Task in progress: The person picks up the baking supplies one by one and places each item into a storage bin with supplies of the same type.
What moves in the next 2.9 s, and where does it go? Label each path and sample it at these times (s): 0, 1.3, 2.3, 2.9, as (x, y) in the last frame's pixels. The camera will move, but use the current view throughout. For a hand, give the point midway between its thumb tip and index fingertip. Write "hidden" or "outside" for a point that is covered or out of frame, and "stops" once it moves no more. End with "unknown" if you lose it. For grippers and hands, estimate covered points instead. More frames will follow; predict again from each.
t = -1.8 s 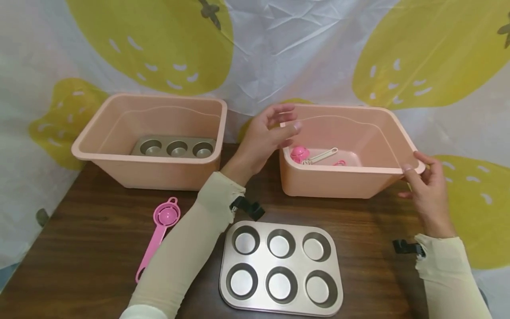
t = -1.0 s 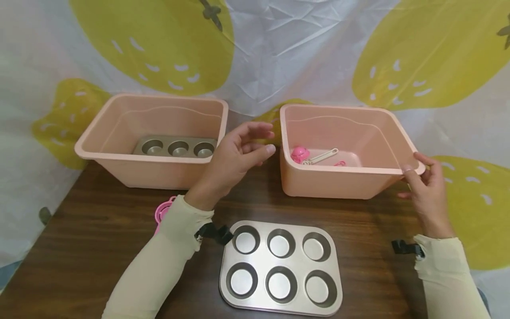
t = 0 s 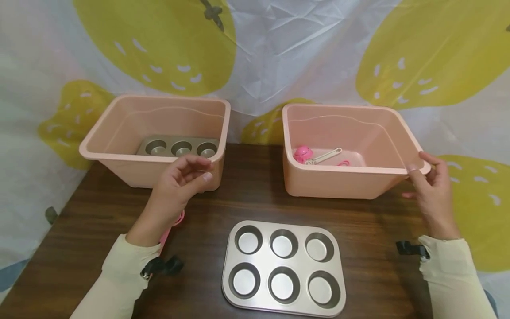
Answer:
left hand: (216, 170) (173, 198) (179, 214) (180, 209)

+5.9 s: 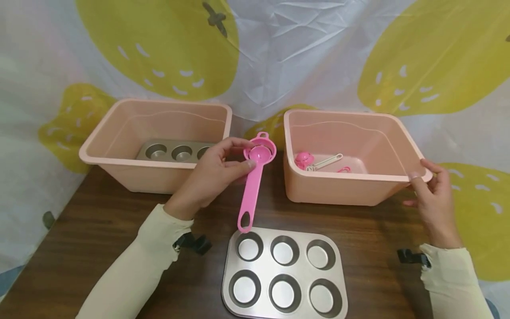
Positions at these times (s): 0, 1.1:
pink egg separator: (255, 175) (318, 138)
left hand: (258, 155) (312, 124)

